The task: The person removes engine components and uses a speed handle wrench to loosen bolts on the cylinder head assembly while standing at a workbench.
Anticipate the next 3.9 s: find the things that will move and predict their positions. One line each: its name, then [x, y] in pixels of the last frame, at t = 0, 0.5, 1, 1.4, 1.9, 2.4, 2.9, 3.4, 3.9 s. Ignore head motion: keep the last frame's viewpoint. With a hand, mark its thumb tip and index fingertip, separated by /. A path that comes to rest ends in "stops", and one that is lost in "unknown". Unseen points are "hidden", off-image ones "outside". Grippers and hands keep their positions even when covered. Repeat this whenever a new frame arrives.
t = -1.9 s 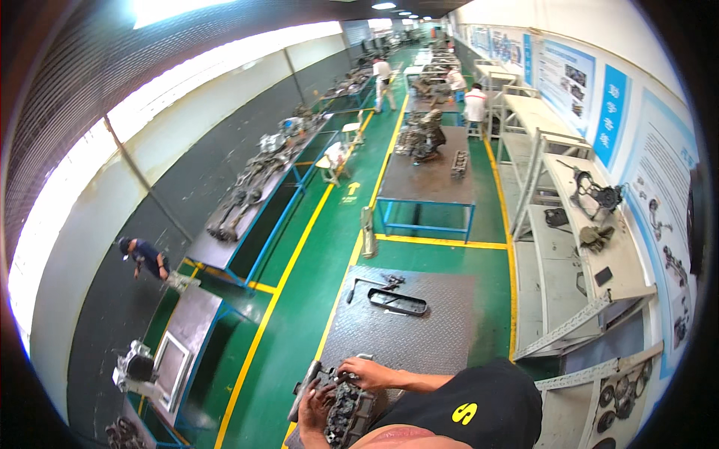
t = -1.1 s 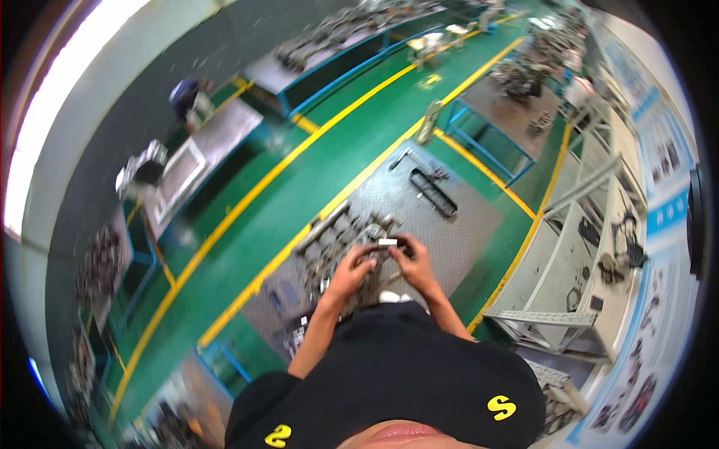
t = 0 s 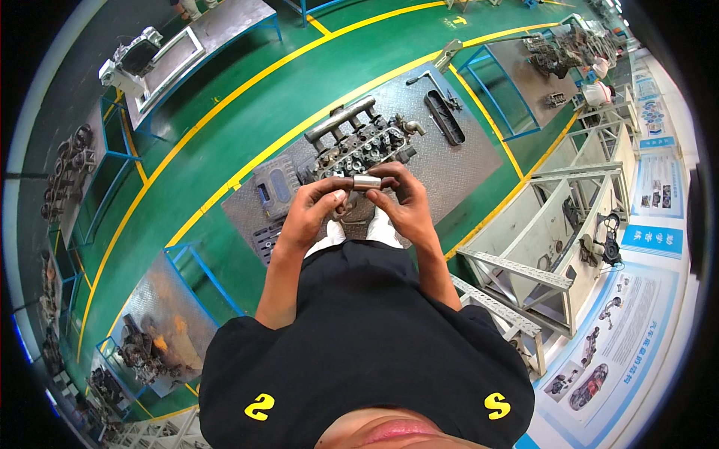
silver socket: [366, 182] [356, 181] [336, 181] [345, 195] [374, 170] [349, 162] [376, 133] [365, 139] [351, 147]
left hand: [340, 193]/[355, 185] [334, 186]/[335, 179] [324, 184]/[317, 167] [334, 196]/[331, 182] [334, 177]/[329, 168] [350, 172]/[350, 166] [370, 139]/[368, 141] [370, 151]/[363, 149] [355, 154]/[345, 151]
right hand: [368, 191]/[373, 175] [361, 185]/[360, 172] [339, 186]/[345, 171] [347, 200]/[357, 186] [373, 174]/[383, 166] [357, 171]/[361, 158] [383, 137]/[382, 127] [377, 137]/[373, 134] [367, 131]/[360, 138]

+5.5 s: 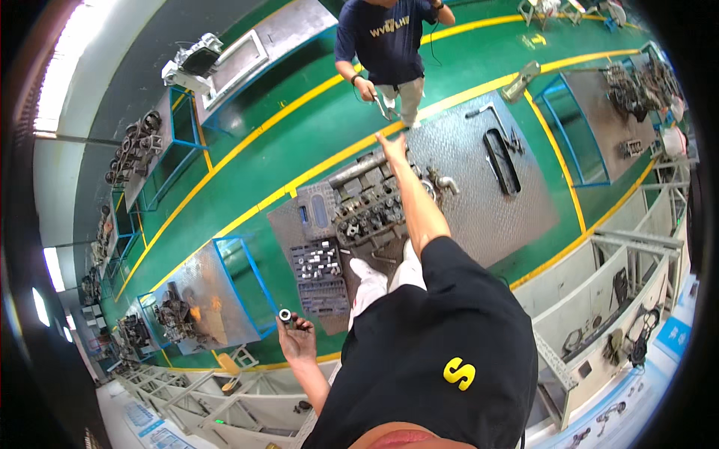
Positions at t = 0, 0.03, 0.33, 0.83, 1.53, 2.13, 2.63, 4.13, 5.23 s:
silver socket: [285, 317] [286, 317] [297, 313] [304, 286] [311, 234] [301, 257] [300, 262] [351, 242] [309, 233]
speed handle wrench: [382, 107] [382, 107] [389, 133] [396, 154] [318, 269] [296, 275] [298, 278] [344, 265] [304, 259]
left hand: [274, 318]/[285, 314] [274, 319]/[286, 315] [283, 313]/[297, 311] [288, 284]/[301, 282] [302, 226]/[309, 226] [296, 247]/[301, 249] [295, 254]/[302, 256] [346, 236]/[353, 238] [341, 269]/[346, 252]
right hand: [372, 135]/[399, 132] [378, 133]/[407, 132] [384, 155]/[408, 144] [409, 150]/[404, 165] [360, 271]/[378, 289] [298, 311]/[308, 309] [302, 300]/[312, 302] [331, 267]/[342, 275] [335, 256]/[342, 254]

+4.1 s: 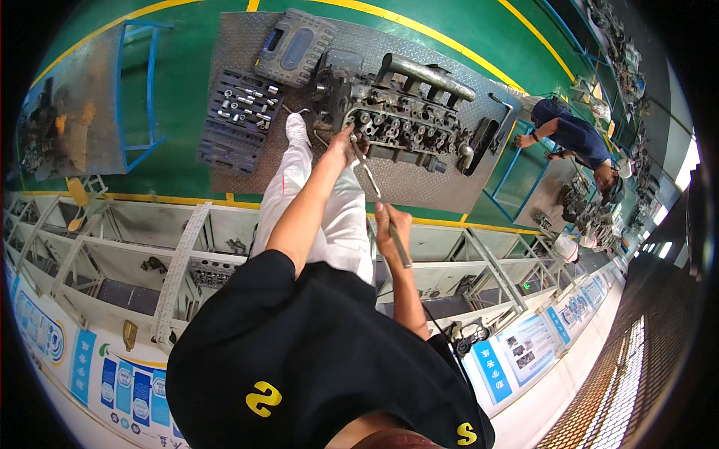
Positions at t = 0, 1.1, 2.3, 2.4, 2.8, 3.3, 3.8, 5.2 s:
silver socket: [352, 135] [361, 122] [345, 124] [350, 129] [374, 146] [389, 142] hidden [354, 133]
speed handle wrench: [379, 196] [368, 196] [401, 170] [393, 176] [409, 190] [378, 192] [383, 173] [405, 165]
left hand: [349, 122]/[359, 133] [363, 192]/[380, 175] [429, 170]/[418, 167] [418, 197]/[410, 191] [432, 229]/[447, 210] [449, 208]/[435, 213] [432, 208]/[423, 214] [462, 195]/[455, 190]
right hand: [378, 204]/[384, 220] [404, 203]/[405, 200] [403, 188]/[406, 209] [418, 181]/[418, 200] [466, 200]/[447, 179] [353, 189]/[358, 188] [337, 160]/[337, 160] [381, 134]/[380, 126]

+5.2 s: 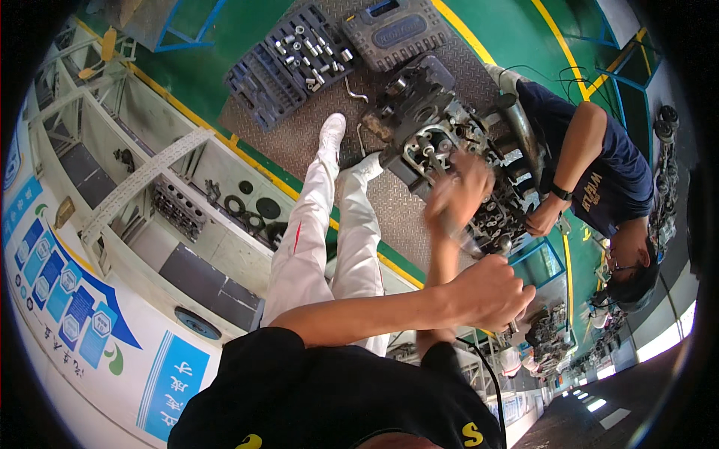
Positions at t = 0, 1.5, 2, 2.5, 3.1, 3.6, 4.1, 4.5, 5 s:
silver socket: [427, 149] [406, 139] [414, 140] stops
speed handle wrench: [467, 230] [435, 219] [471, 199] [499, 198] [456, 216] [442, 222] [456, 210] [440, 223] [465, 208]
left hand: [513, 307]/[509, 297] [538, 314]/[541, 296] [544, 323]/[532, 306] [520, 341]/[519, 314] [533, 340]/[519, 312] [547, 330]/[528, 316] [523, 343]/[506, 327] [528, 346]/[511, 331] [553, 342]/[531, 325]
right hand: [457, 173]/[460, 162] [437, 222]/[450, 201] [486, 222]/[477, 214] [523, 178]/[511, 169] [459, 224]/[466, 207] [438, 222]/[453, 200] [440, 197]/[444, 170] [434, 209]/[448, 206] [489, 212]/[481, 210]

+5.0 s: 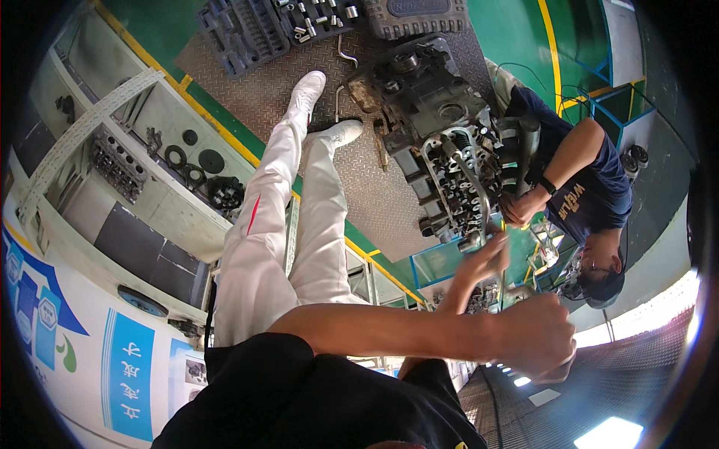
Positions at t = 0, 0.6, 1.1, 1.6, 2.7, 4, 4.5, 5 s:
silver socket: [448, 146] [267, 145] [246, 152] [357, 129] [458, 148] [449, 149] [474, 176] [476, 253]
speed handle wrench: [492, 230] [333, 187] [305, 179] [419, 205] [476, 249] [475, 245] [495, 259] [483, 264]
left hand: [557, 357]/[540, 343] [401, 245]/[373, 255] [350, 228]/[327, 240] [471, 342]/[457, 330] [525, 366]/[517, 357] [537, 365]/[542, 348] [474, 187]/[477, 165] [510, 241]/[517, 233]
right hand: [504, 232]/[490, 224] [441, 142]/[454, 129] [433, 143]/[447, 136] [426, 257]/[419, 227] [488, 289]/[475, 295] [510, 288]/[492, 299] [504, 296]/[493, 305] [472, 268]/[461, 279]

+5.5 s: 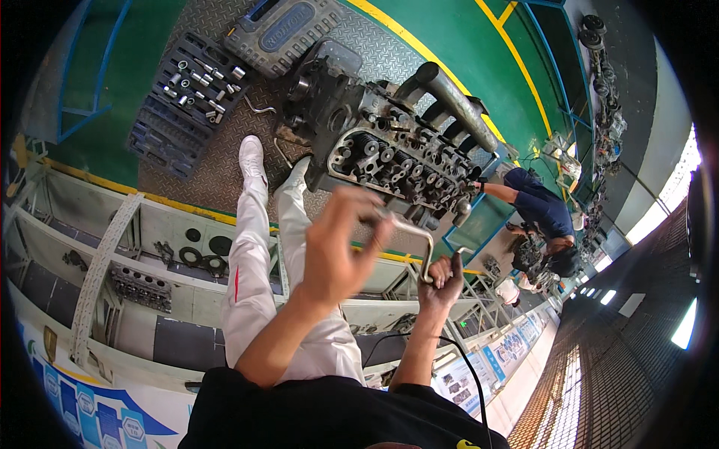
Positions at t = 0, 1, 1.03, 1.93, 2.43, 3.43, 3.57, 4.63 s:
silver socket: [372, 213] [369, 119] [366, 119] [370, 117] [381, 137] hidden hidden hidden
speed handle wrench: [428, 251] [409, 220] [402, 220] [412, 219] [408, 247] [345, 354] [390, 365] [375, 340]
left hand: [386, 214]/[381, 207] [371, 122]/[375, 124] [370, 122]/[374, 123] [373, 126]/[379, 123] [356, 136]/[364, 135] [238, 202]/[232, 211] [181, 171]/[180, 180] [156, 224]/[149, 223]
right hand: [462, 254]/[454, 272] [490, 260]/[454, 270] [485, 261]/[448, 273] [497, 257]/[468, 273] [441, 263]/[427, 281] [368, 352]/[355, 363] [426, 372]/[410, 381] [370, 337]/[367, 339]

